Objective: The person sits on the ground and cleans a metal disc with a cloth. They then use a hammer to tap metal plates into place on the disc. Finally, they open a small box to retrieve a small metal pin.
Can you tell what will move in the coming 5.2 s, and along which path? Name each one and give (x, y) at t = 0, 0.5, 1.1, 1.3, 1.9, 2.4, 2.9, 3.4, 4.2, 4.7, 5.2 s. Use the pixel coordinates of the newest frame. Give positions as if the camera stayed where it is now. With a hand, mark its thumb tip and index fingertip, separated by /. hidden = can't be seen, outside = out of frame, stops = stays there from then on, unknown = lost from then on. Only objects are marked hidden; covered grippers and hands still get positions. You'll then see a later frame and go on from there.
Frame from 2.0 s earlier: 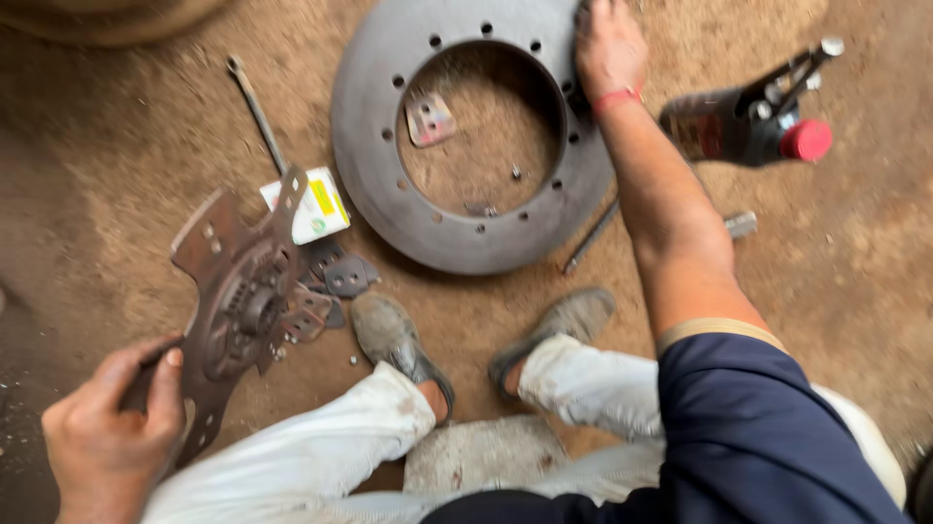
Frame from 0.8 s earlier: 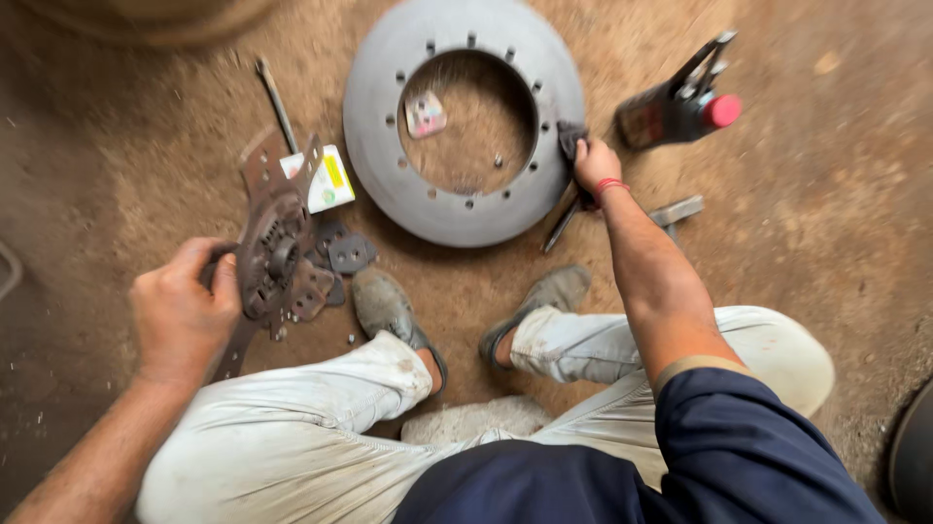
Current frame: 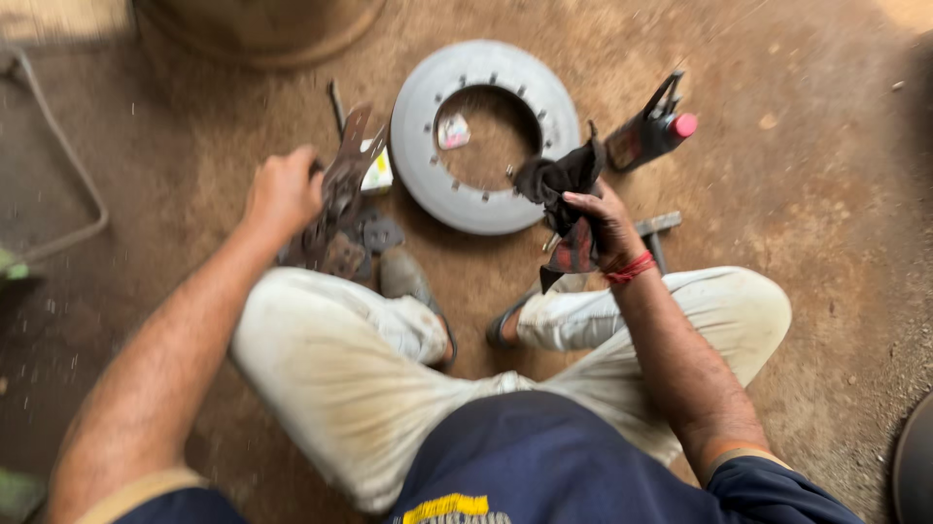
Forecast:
rusty star-shaped clutch plate: (340, 189) (351, 210) (326, 207) (332, 207) (318, 198) (422, 179) (497, 135) (481, 114) stops
dark cloth: (563, 196) (545, 261) (515, 262) (512, 263) (506, 256) (496, 236) (507, 231) (516, 232) (517, 214) (493, 237) (471, 265)
left hand: (320, 175)/(315, 167) (340, 181)/(335, 168) (290, 198)/(284, 181) (303, 201)/(291, 181) (292, 188)/(274, 171) (427, 129)/(420, 114) (511, 54)/(516, 30) (501, 97)/(497, 90) (525, 237)/(511, 177) (490, 193)/(500, 196) (493, 208)/(488, 208)
right hand: (572, 191)/(563, 176) (553, 243)/(553, 232) (514, 268)/(509, 243) (511, 273)/(504, 248) (507, 270)/(502, 245) (501, 262)/(494, 244) (514, 258)/(508, 240) (524, 261)/(518, 240) (531, 214)/(520, 183) (549, 217)/(530, 210) (488, 219)/(483, 212)

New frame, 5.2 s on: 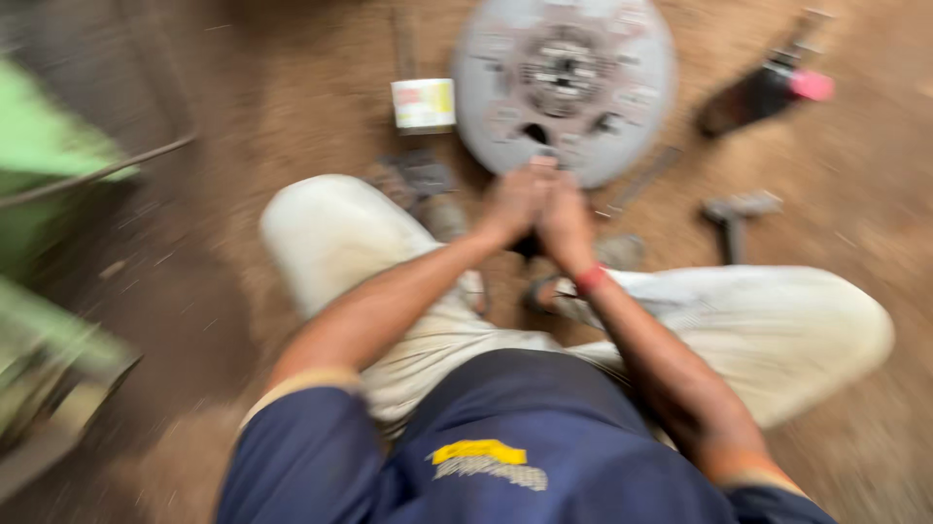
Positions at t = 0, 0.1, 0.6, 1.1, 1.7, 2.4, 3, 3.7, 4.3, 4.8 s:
dark cloth: (531, 233) (540, 216) (529, 183) (526, 182) (551, 60) (593, 111) (573, 135) (562, 84) (599, 163) (676, 250)
hammer: (736, 231) (736, 231) (736, 231) (745, 209) outside (603, 203) (659, 222) (595, 239) (632, 208) (675, 166)
left hand: (563, 173)/(561, 173) (553, 159)/(540, 179) (548, 156)/(536, 146) (518, 130)/(542, 157) (521, 9)/(579, 9) (529, 92)/(565, 92) (526, 87)/(559, 104) (507, 85)/(534, 86) (599, 108)/(628, 155) (655, 220)/(671, 189)
right hand: (555, 186)/(552, 177) (553, 209)/(552, 188) (887, 226)/(881, 220) (742, 246)/(751, 243) outside (623, 220)/(632, 211) (630, 310)/(646, 318) (648, 273)/(665, 264) (648, 262)/(667, 248) (639, 277)/(639, 273)

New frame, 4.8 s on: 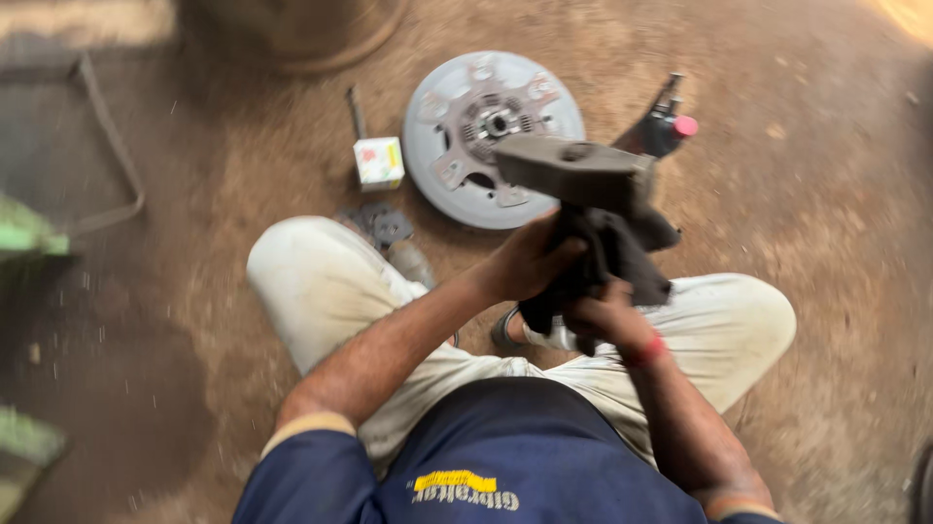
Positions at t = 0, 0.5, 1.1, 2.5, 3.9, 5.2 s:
dark cloth: (598, 265) (558, 214) (524, 246) (549, 254) (538, 186) (562, 216)
hammer: (586, 204) (676, 202) (589, 217) (584, 225) (603, 261) (603, 261)
left hand: (579, 240)/(587, 218) (550, 218)/(573, 167) (546, 221)/(540, 231) (570, 252)/(565, 239) (539, 187)/(537, 194) (562, 195)/(543, 152)
right hand: (568, 302)/(568, 299) (609, 266)/(620, 276) (557, 249)/(567, 260) (594, 213)/(592, 216) (534, 201)/(516, 207) (562, 211)/(557, 198)

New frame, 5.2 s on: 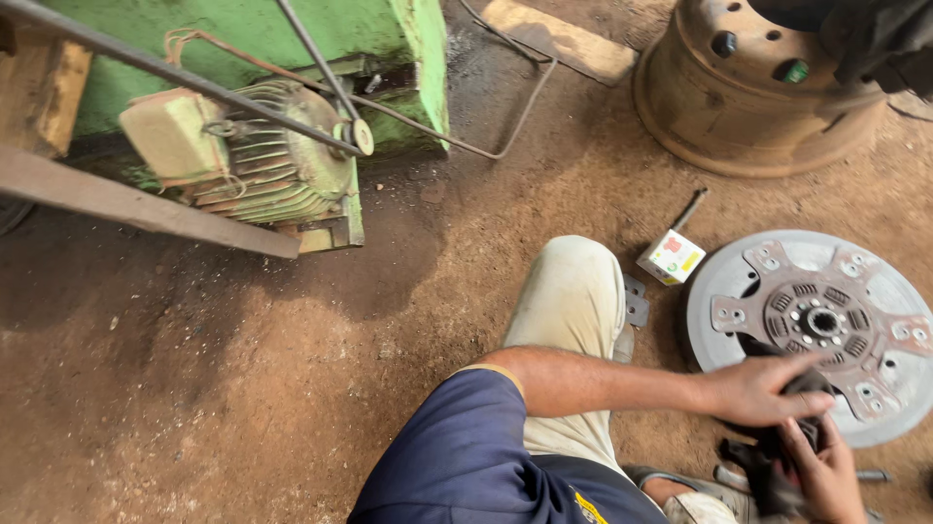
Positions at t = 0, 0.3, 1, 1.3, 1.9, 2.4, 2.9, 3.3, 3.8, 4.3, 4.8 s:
dark cloth: (787, 422) (890, 444) outside outside stops
hammer: (738, 482) (738, 482) (738, 482) (738, 482) (738, 482) (738, 482) (738, 482) (799, 513) (850, 473) (818, 441) (813, 439)
left hand: (822, 405)/(826, 354) (749, 421)/(762, 399) (698, 479)/(698, 457) (687, 471)/(688, 449) (683, 472)/(681, 449) (673, 474)/(672, 451) (670, 477)/(672, 457) (676, 476)/(677, 461) (697, 473)/(704, 472) (696, 470)/(706, 471) (688, 473)/(695, 471)
right hand: (795, 418)/(797, 403) outside/(911, 453) outside (821, 489)/(828, 479) (753, 482)/(754, 475) (755, 473)/(760, 469) (737, 459)/(773, 475) (778, 490)/(779, 497) (869, 517)/(863, 484) (851, 486)/(866, 476) (836, 465)/(860, 465)

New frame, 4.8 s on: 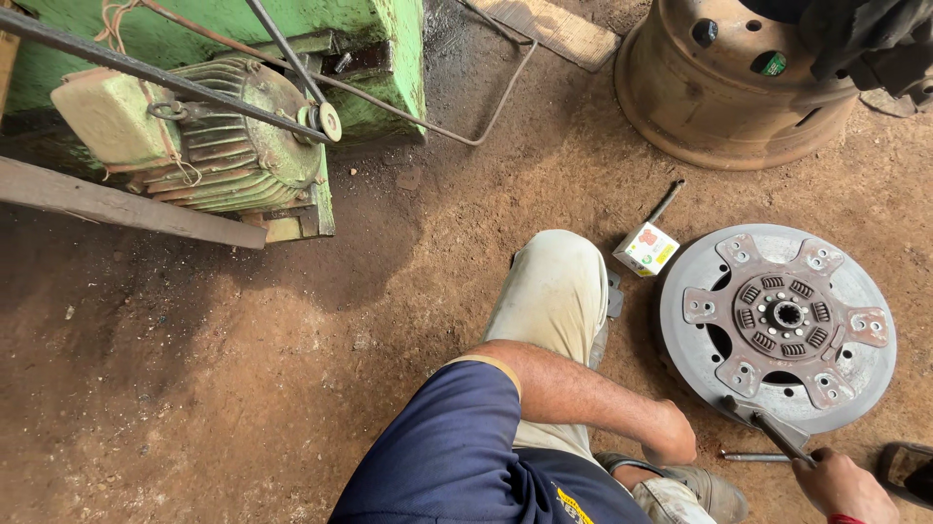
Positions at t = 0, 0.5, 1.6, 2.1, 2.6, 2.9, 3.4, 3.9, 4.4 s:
hammer: (776, 434) (774, 433) (880, 492) (862, 488) (883, 482) outside outside outside (854, 391)
left hand: (653, 458)/(660, 456) (644, 456)/(651, 446) (596, 466)/(620, 457) (585, 462)/(594, 454) (579, 459)/(583, 457) (579, 461)/(583, 458) (695, 413)/(688, 395) (767, 349)/(754, 301) (760, 341)/(753, 307)
right hand: (794, 459)/(815, 460) (782, 459)/(801, 455) (787, 467)/(792, 468) (779, 469)/(785, 471) (774, 465)/(781, 466) (778, 463)/(784, 466) (788, 449)/(792, 457) (775, 433)/(788, 444) (794, 485)/(783, 462)

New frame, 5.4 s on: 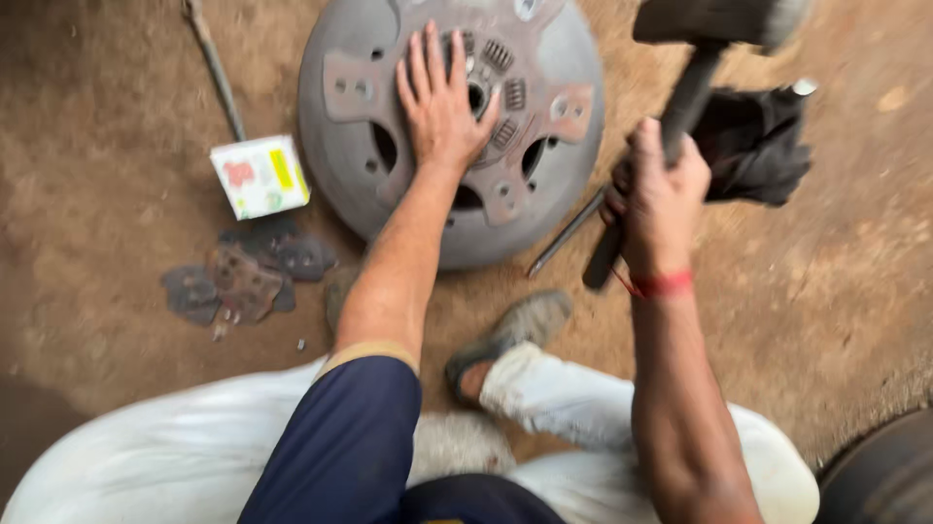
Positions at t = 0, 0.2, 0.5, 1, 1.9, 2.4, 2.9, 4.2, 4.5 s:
hammer: (685, 102) (632, 65) (619, 78) (556, 69) (578, 87) (545, 60) (569, 99) (563, 141) (571, 181)
left hand: (491, 90)/(447, 29) (496, 105)/(450, 49) (502, 99)/(463, 41) (505, 97)/(463, 42) (511, 119)/(463, 44) (513, 139)/(469, 51) (511, 135)/(465, 47) (509, 134)/(469, 49) (505, 126)/(460, 43)
right hand: (648, 126)/(638, 144) (596, 109)/(596, 125) (628, 90)/(590, 107) (568, 69)/(555, 110) (580, 107)/(566, 146) (551, 51)/(547, 89) (579, 114)/(565, 152) (567, 150)/(551, 181) (572, 201)/(549, 228)

